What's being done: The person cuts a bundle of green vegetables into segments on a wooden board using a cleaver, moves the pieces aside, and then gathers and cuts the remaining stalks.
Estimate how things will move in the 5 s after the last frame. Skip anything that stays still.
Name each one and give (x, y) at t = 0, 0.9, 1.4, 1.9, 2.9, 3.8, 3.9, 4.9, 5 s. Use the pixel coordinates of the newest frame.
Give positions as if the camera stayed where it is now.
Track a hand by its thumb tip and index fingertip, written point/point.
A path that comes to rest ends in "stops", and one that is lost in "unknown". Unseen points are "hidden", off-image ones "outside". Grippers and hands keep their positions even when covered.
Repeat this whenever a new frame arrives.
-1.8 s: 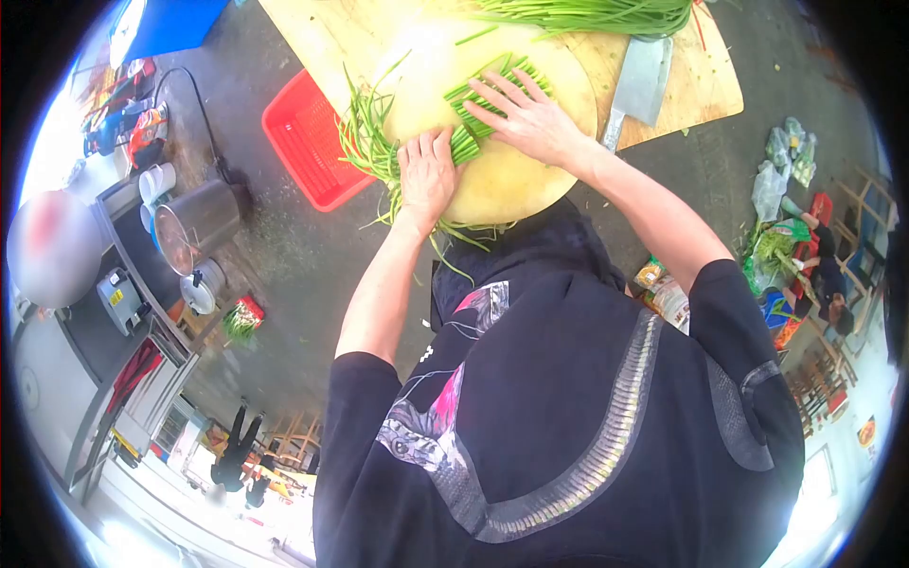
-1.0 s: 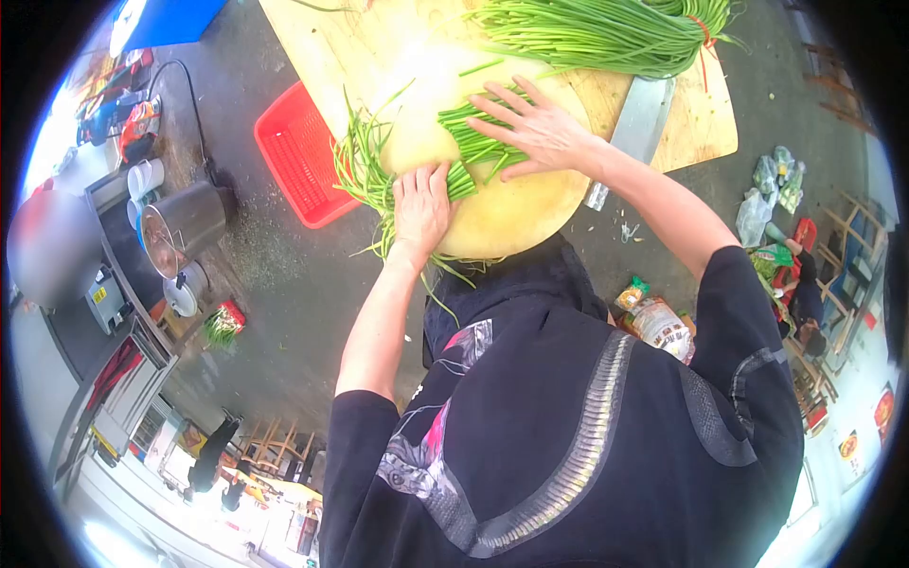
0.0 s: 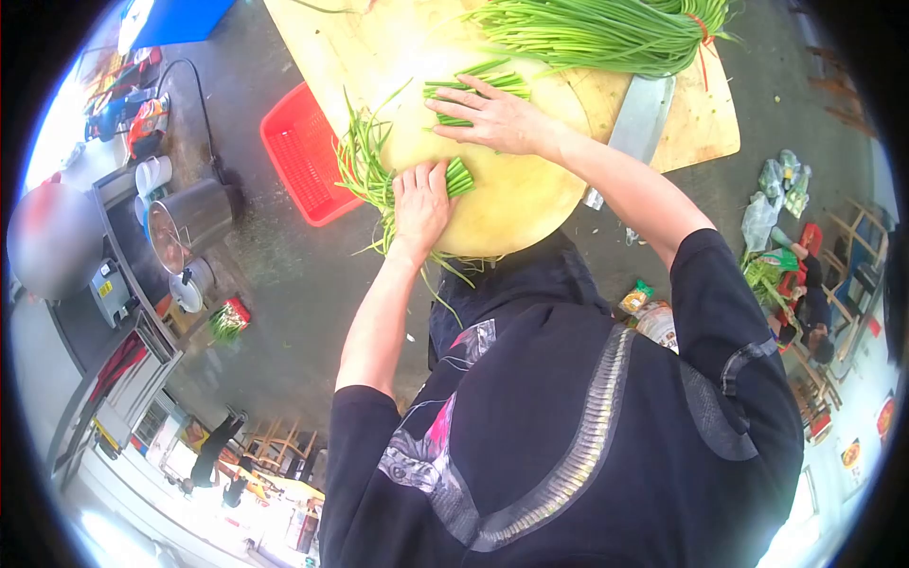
bunch of long green stalks: (399, 187) (419, 175) (416, 181) (409, 183) (412, 190) (419, 199) (422, 198) (424, 191) (426, 190)
left hand: (456, 192)/(443, 158) (485, 181)/(468, 151) (482, 184)/(463, 150) (476, 188)/(458, 151) (465, 208)/(433, 156) (451, 216)/(431, 164) (454, 217)/(432, 165) (481, 221)/(478, 210) (482, 220)/(477, 210)
right hand: (468, 136)/(434, 126) (500, 183)/(468, 154) (494, 183)/(463, 149) (484, 180)/(456, 148) (491, 177)/(461, 154) unknown

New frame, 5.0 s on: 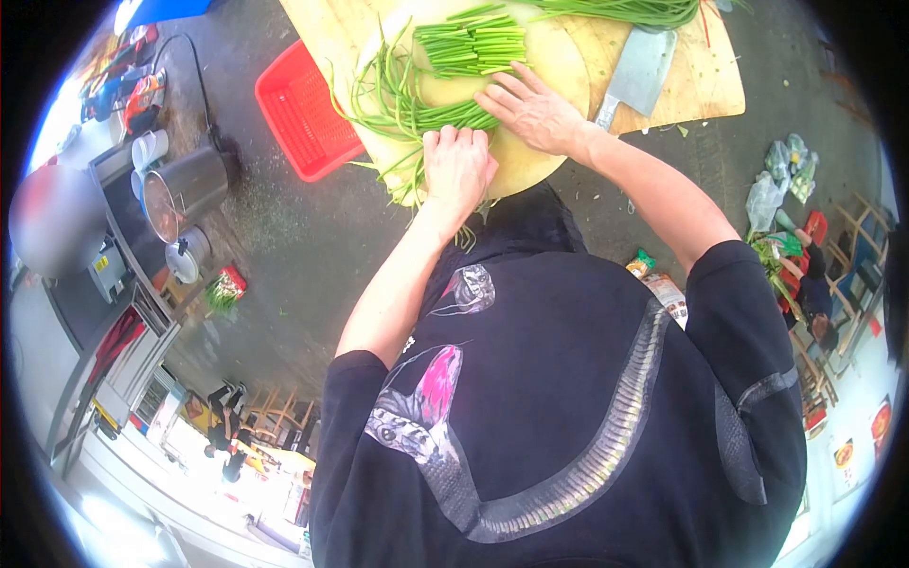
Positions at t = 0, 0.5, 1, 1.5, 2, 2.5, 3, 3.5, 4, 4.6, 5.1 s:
left hand: (484, 158)/(478, 147) (488, 167)/(483, 155) (426, 209)/(428, 202) (494, 140)/(465, 90) (475, 142)/(447, 98) (468, 146)/(453, 103) (484, 139)/(462, 98) stops
right hand: (508, 117)/(478, 93) (507, 122)/(480, 93) (507, 119)/(481, 93) (510, 119)/(481, 92) (511, 119)/(485, 94) (513, 120)/(486, 94) (512, 119)/(488, 92) (513, 120)/(487, 94) (533, 130)/(528, 80) (598, 115)/(626, 107) (612, 113)/(620, 114)

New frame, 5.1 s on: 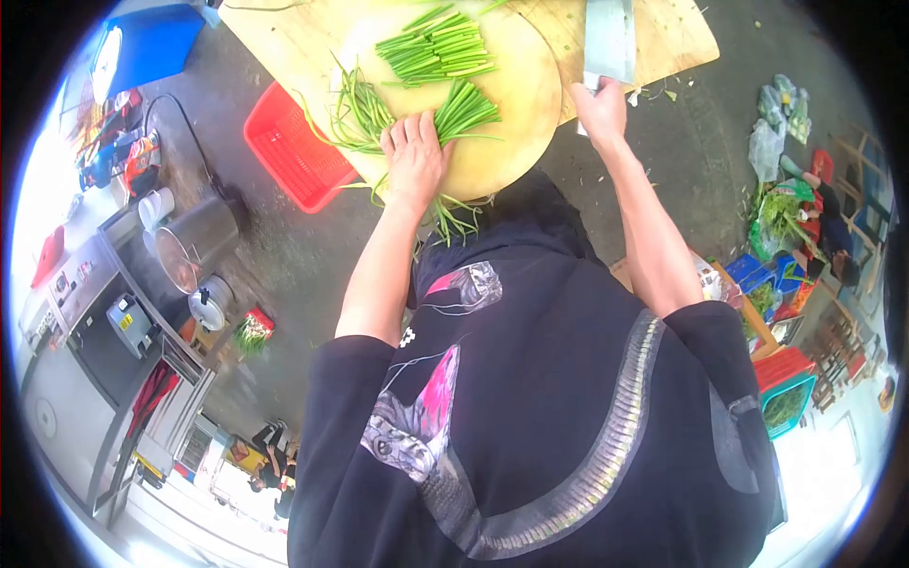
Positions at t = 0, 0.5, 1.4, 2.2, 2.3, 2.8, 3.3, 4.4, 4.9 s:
steel cleaver: (609, 40) (517, 109) (453, 137) (452, 127) stops
right hand: (577, 85)/(588, 85) (550, 212)/(567, 183) (509, 220)/(510, 192) (511, 218)/(510, 189) (510, 222)/(509, 194) (507, 220)/(507, 190) (508, 217)/(507, 189) (507, 204)/(511, 189) (507, 200)/(517, 193)

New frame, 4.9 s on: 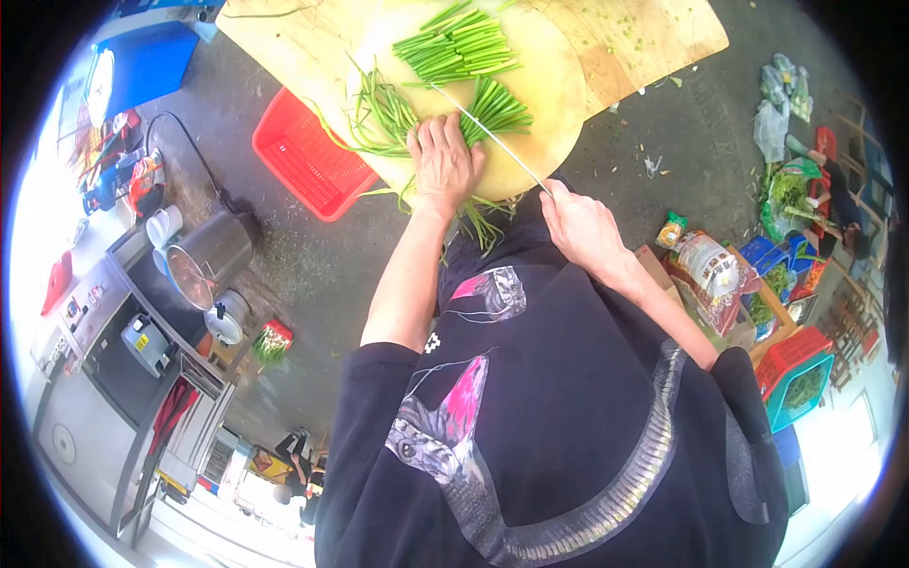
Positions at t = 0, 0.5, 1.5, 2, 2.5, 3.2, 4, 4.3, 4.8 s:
steel cleaver: (483, 126) (481, 127) (467, 120) (453, 112) (455, 115) (600, 50) (652, 24) (647, 23) (628, 16)
bunch of long green stalks: (435, 136) (433, 138) (432, 137) (417, 139) stops
left hand: (475, 146)/(453, 110) (476, 148)/(452, 118) (475, 146)/(454, 115) (476, 147)/(454, 118) (476, 146)/(454, 118) (475, 148)/(453, 118) (490, 156)/(456, 118) (492, 159)/(457, 119) (478, 157)/(454, 120)
right hand: (543, 199)/(550, 192) (544, 200)/(550, 190) (532, 178)/(544, 178) (515, 166)/(528, 167) (510, 161)/(523, 159) (648, 120)/(657, 107) (640, 65)/(664, 55) (629, 64)/(657, 58) (593, 45)/(625, 45)

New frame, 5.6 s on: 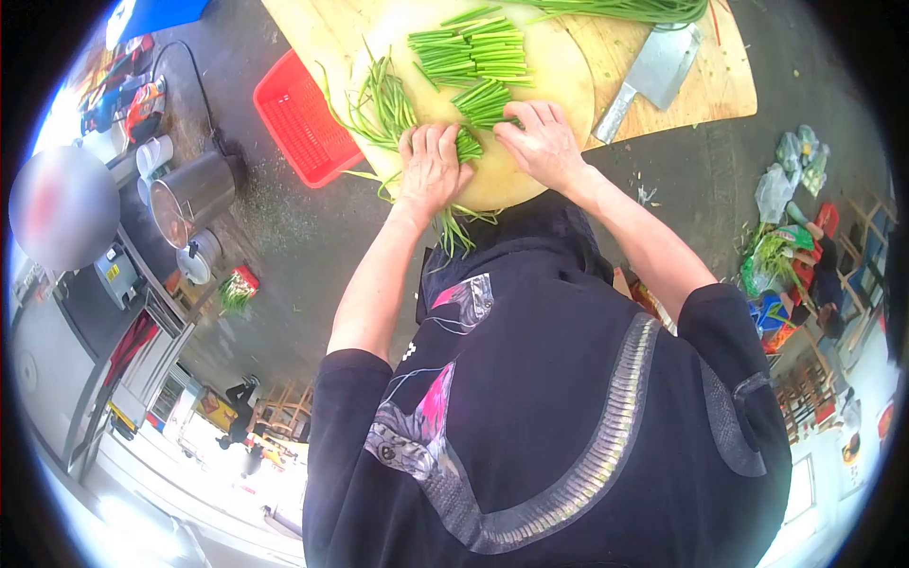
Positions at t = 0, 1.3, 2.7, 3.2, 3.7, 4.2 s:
left hand: (467, 163)/(455, 125) (474, 166)/(466, 125) (480, 169)/(458, 120) (485, 172)/(460, 120) (486, 171)/(477, 126) (486, 170)/(474, 121)
right hand: (505, 141)/(503, 133) (525, 136)/(519, 114) (491, 170)/(467, 134) (491, 171)/(465, 131) (501, 172)/(507, 166) (497, 181)/(492, 153)

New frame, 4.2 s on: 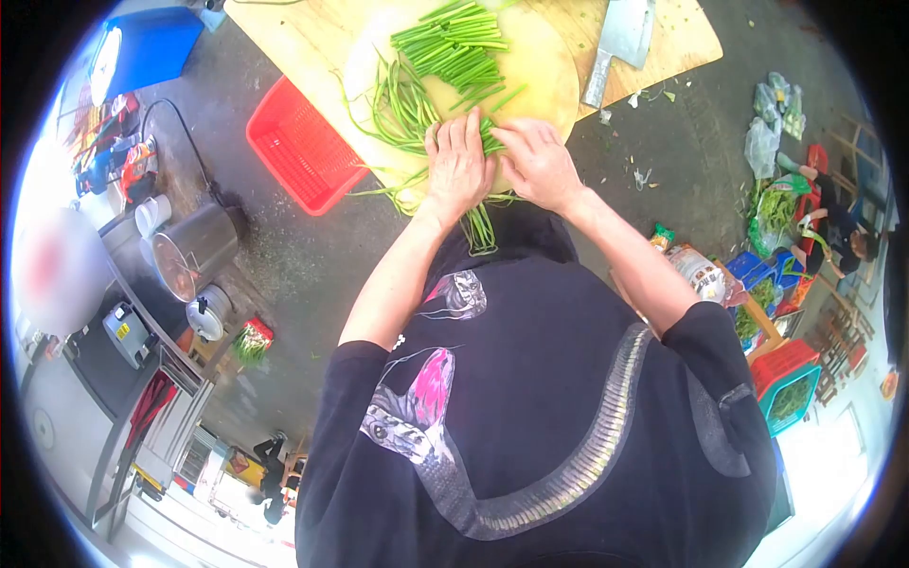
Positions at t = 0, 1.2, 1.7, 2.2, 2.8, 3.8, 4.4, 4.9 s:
bunch of long green stalks: (429, 138) (423, 148) (421, 156) (423, 157) (422, 154) (427, 152) (431, 150) hidden
left hand: (491, 153)/(473, 105) (481, 171)/(452, 115) (466, 172)/(453, 124) (462, 162)/(458, 126) (468, 168)/(460, 122) (468, 166)/(459, 129) (473, 167)/(465, 129) unknown
right hand: (505, 157)/(496, 129) (500, 148)/(471, 117) (503, 148)/(475, 120) (502, 148)/(475, 120) (505, 146)/(477, 118) (509, 145)/(482, 116) (514, 147)/(487, 117) (495, 156)/(479, 120)

